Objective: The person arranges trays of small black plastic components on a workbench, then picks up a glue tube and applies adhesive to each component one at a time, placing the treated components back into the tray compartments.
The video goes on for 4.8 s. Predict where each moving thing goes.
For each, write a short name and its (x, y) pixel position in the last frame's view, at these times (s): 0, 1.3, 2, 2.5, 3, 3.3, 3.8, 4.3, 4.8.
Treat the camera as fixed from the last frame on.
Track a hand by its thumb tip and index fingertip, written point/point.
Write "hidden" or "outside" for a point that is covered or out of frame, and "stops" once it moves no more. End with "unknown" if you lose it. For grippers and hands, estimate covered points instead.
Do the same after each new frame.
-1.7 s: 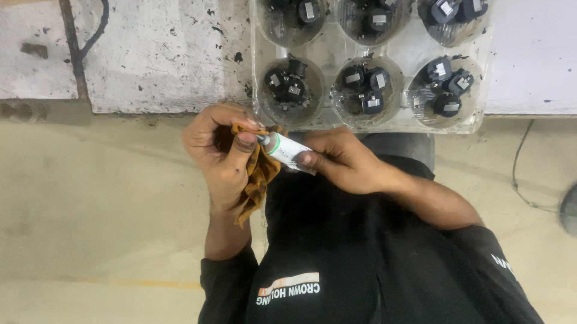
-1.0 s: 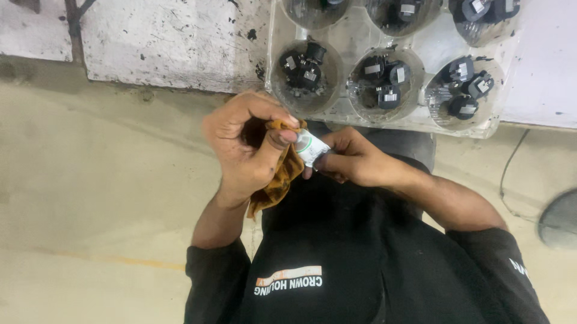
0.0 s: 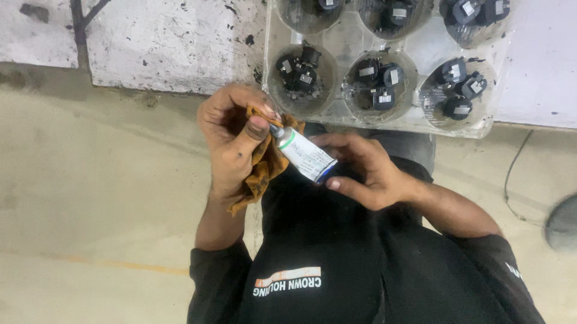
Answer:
white and blue glue tube: (305, 155) (327, 171) (322, 180) (324, 183) (324, 160) (323, 150) (308, 151) (317, 113) (369, 118)
stained orange rag: (261, 168) (289, 195) (285, 181) (286, 184) (286, 177) (295, 183) (281, 166) (232, 137) outside
left hand: (265, 117)/(266, 118) (306, 155)/(301, 150) (302, 124)/(301, 127) (305, 126)/(307, 131) (284, 135)/(281, 128) (295, 159)/(285, 150) (275, 143)/(269, 140) (184, 96)/(184, 99) outside
right hand: (333, 179)/(325, 145) (335, 189)/(359, 180) (333, 210)/(320, 211) (330, 229)/(320, 216) (336, 196)/(340, 150) (334, 162)/(330, 134) (322, 157)/(318, 152) (324, 120)/(331, 99) (383, 125)/(376, 103)

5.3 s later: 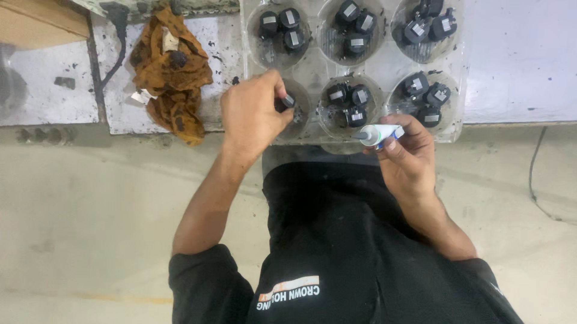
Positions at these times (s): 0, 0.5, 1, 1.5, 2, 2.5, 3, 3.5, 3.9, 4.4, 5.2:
white and blue glue tube: (380, 135) (377, 148) (371, 166) (366, 169) (369, 173) (376, 168) (373, 173) (370, 169) (421, 153) (411, 147) (377, 167)
small black labelled component: (285, 103) (288, 118) (304, 147) (309, 148) (311, 150) (319, 155) (325, 163) (320, 160) (286, 109) (295, 112) (295, 112)
small black labelled component: (262, 102) (262, 102) (262, 102) (262, 102) (262, 102) (262, 102) (262, 102) (262, 102) (265, 103) (267, 105) (280, 153)
left hand: (294, 108)/(279, 92) (296, 135)/(273, 118) (314, 157)/(299, 134) (317, 159)/(307, 131) (320, 163)/(310, 133) (327, 169)/(319, 137) (321, 179)/(327, 149) (319, 175)/(318, 146) (290, 120)/(278, 100) (263, 126)/(280, 102) (311, 161)/(293, 137)
right hand: (390, 140)/(387, 121) (377, 164)/(391, 142) (369, 173)/(390, 165) (367, 173)/(385, 176) (366, 179)/(387, 183) (374, 175)/(396, 176) (373, 180)/(391, 181) (371, 175)/(391, 175) (418, 162)/(444, 158) (409, 155)/(440, 140) (379, 176)/(406, 164)

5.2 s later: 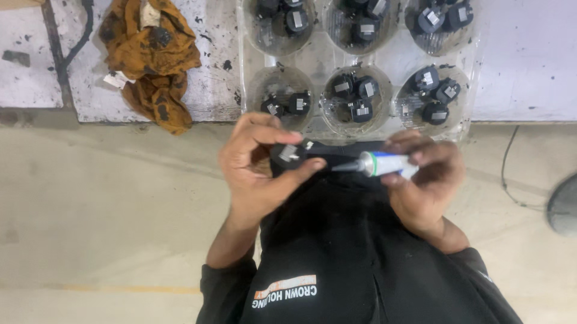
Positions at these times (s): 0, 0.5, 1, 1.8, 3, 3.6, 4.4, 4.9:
white and blue glue tube: (385, 165) (389, 178) (386, 183) (403, 179) (419, 172) (412, 161) (390, 172) (378, 184)
small black labelled component: (288, 154) (317, 154) (323, 153) (337, 158) (274, 85) (273, 79) stops
small black labelled component: (272, 108) (272, 108) (272, 108) (272, 108) (272, 108) (272, 108) (286, 151) (312, 159)
left hand: (316, 159)/(298, 133) (328, 161)/(318, 134) (331, 166)/(325, 129) (338, 177)/(340, 140) (282, 98)/(271, 71) (263, 89)/(269, 66) (303, 165)/(283, 126) (315, 167)/(309, 136)
right hand: (387, 175)/(417, 163) (380, 188)/(416, 197) (374, 205)/(399, 210) (393, 187)/(424, 202) (413, 173)/(450, 187) (411, 168)/(448, 173) (390, 181)/(424, 176) (371, 198)/(399, 205)

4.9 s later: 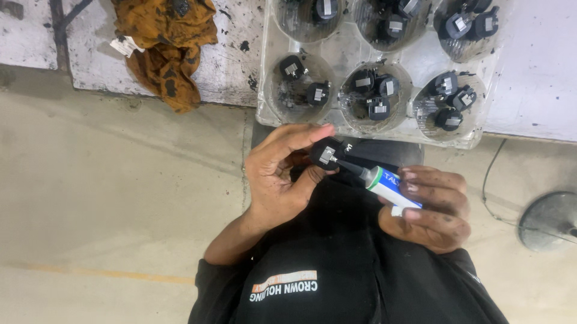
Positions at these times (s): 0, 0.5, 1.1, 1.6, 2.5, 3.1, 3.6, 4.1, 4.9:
white and blue glue tube: (388, 186) (384, 190) (382, 189) (396, 186) (403, 180) (419, 168) (423, 152) (418, 151) (411, 185)
small black labelled component: (326, 154) (330, 150) (335, 148) (348, 165) (323, 149) (285, 106) (290, 107) stops
small black labelled component: hidden hidden hidden hidden hidden outside outside outside (351, 147)
left hand: (326, 163)/(328, 130) (332, 166)/(332, 126) (342, 166)/(337, 126) (343, 182)/(349, 149) (321, 158)/(318, 125) (297, 115)/(269, 103) (306, 14)/outside (298, 10)/outside (354, 162)/(352, 129)
right hand: (378, 200)/(407, 208) (375, 201)/(398, 210) (373, 196)/(393, 208) (386, 191)/(418, 207) (397, 185)/(430, 199) (415, 176)/(454, 185) (416, 162)/(454, 163) (410, 160)/(445, 156) (402, 189)/(448, 203)

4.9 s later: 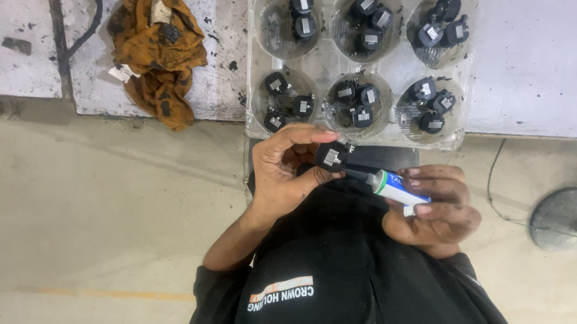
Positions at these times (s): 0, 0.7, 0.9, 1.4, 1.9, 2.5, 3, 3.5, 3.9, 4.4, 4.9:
white and blue glue tube: (397, 189) (392, 193) (393, 193) (411, 190) (402, 183) (450, 171) (440, 166) (445, 168) (400, 175) (391, 184) (388, 187)
small black labelled component: (332, 156) (335, 155) (335, 154) (349, 160) (351, 162) (271, 14) stops
small black labelled component: (304, 26) (304, 26) (304, 26) (304, 26) (304, 26) (304, 26) (299, 26) (302, 54) (285, 150) (327, 150) (334, 153)
left hand: (337, 170)/(331, 139) (342, 170)/(338, 135) (341, 170)/(337, 134) (345, 177)/(351, 142) (340, 178)/(354, 147) (271, 31)/(269, 1) (306, 25)/(274, 30) (301, 73)/(289, 54) (318, 145)/(292, 134) (336, 160)/(324, 131) (339, 165)/(335, 131)
right hand: (389, 194)/(432, 205) (377, 205)/(403, 214) (378, 204)/(404, 215) (402, 192)/(440, 210) (393, 185)/(429, 200) (446, 175)/(487, 186) (436, 168)/(475, 181) (441, 174)/(480, 178) (395, 181)/(434, 180) (383, 189)/(423, 199) (383, 194)/(404, 206)

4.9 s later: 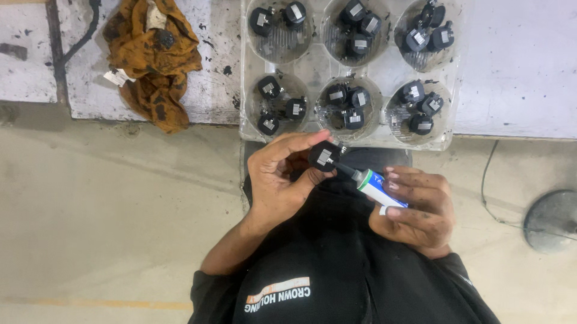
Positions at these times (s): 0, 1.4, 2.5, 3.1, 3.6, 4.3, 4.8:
white and blue glue tube: (378, 189) (389, 186) (412, 177) (395, 171) (396, 186) (381, 190) (382, 192)
small black labelled component: (324, 156) (340, 166) (288, 50) stops
small black labelled component: (295, 13) (295, 13) (295, 13) (307, 75) (321, 147) (327, 153) (326, 152)
left hand: (329, 168)/(325, 134) (333, 180)/(342, 150) (272, 58)/(292, 33) unknown
right hand: (373, 196)/(393, 206) (380, 187)/(410, 200) (408, 184)/(447, 190) (391, 177)/(427, 177) (386, 188)/(426, 194) (373, 197)/(395, 210) (373, 200)/(392, 211)

